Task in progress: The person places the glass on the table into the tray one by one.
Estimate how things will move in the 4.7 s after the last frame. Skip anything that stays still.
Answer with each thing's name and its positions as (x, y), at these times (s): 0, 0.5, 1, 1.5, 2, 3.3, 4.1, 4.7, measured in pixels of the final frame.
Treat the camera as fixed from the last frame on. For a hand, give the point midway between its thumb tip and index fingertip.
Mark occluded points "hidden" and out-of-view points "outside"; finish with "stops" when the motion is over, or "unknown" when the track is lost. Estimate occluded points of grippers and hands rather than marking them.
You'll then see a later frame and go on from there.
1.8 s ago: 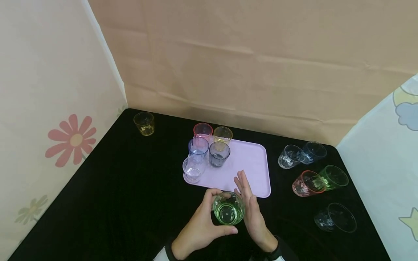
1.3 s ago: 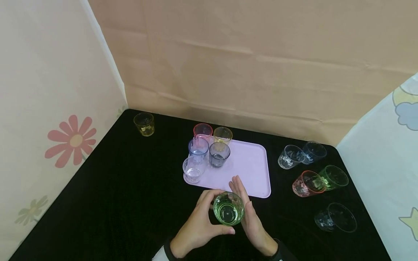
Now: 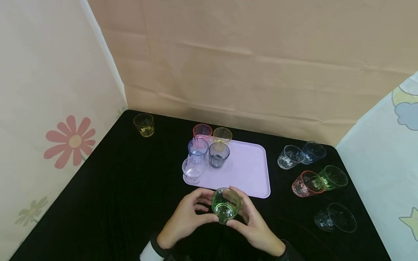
green translucent glass: (225, 204) (229, 204) (230, 202) (233, 187) (229, 178) (218, 175) stops
left hand: (218, 206) (182, 186) (184, 177) stops
right hand: (233, 206) (235, 205) (237, 203) (240, 190) (234, 182) (223, 177) (221, 177) (241, 180)

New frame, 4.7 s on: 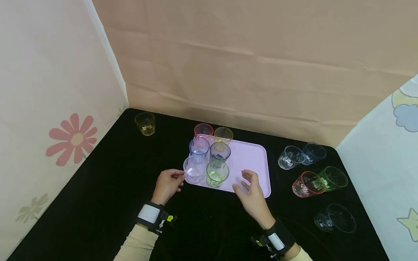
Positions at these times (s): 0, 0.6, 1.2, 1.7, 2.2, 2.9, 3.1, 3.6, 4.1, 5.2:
left hand: (187, 177) (187, 177) (187, 177) (187, 177) (183, 174) (148, 129) (144, 128) (143, 122) (146, 121) (148, 120)
right hand: (242, 179) (268, 186) (273, 201) stops

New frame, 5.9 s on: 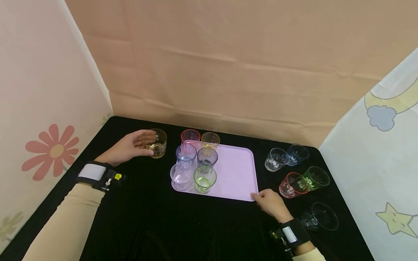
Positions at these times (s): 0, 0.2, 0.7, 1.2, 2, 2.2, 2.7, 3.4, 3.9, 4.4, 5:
yellow translucent glass: (155, 144) (163, 147) (178, 158) (205, 175) (226, 192) (227, 192) (230, 193) (238, 192) (244, 173) (237, 155) (233, 147)
left hand: (155, 142) (162, 146) (179, 160) (207, 177) (225, 190) (224, 193) (209, 170) (169, 163) (175, 170) stops
right hand: (260, 204) (260, 203) (260, 197) (241, 186) (233, 191) (233, 190) (230, 194) (238, 193) (246, 174) (240, 155) (237, 148)

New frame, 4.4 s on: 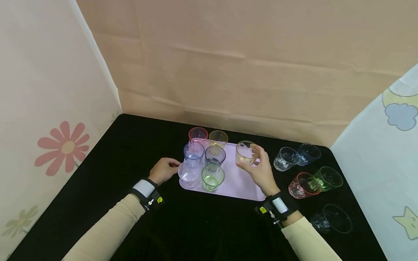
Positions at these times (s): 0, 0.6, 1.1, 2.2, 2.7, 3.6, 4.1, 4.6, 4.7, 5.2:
yellow translucent glass: (246, 154) (242, 146) (237, 145) stops
right hand: (249, 154) (245, 147) (241, 148) (240, 148) (246, 146) (263, 166) (297, 197) (352, 221) (361, 224) (354, 222)

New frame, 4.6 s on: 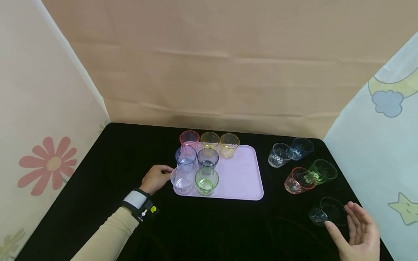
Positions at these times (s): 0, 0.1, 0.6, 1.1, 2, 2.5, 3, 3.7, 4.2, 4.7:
smoky grey translucent glass: (329, 212) (329, 212) (329, 212) (329, 212) (326, 206) (287, 187) (261, 172) (238, 164) (233, 163) (231, 161)
right hand: (349, 213) (358, 215) (351, 213) (338, 210) (331, 204) (289, 186) (261, 172) (240, 165) (234, 164) (232, 162)

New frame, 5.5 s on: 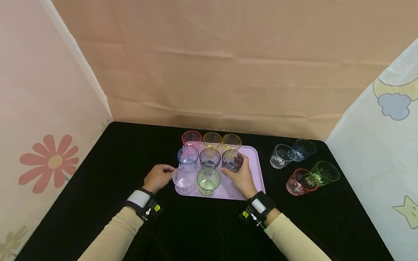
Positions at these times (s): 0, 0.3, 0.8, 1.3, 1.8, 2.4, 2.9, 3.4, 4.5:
right hand: (233, 162) (234, 162) (239, 162) (248, 167) (271, 184) (311, 197) (317, 189) (312, 184) (310, 181)

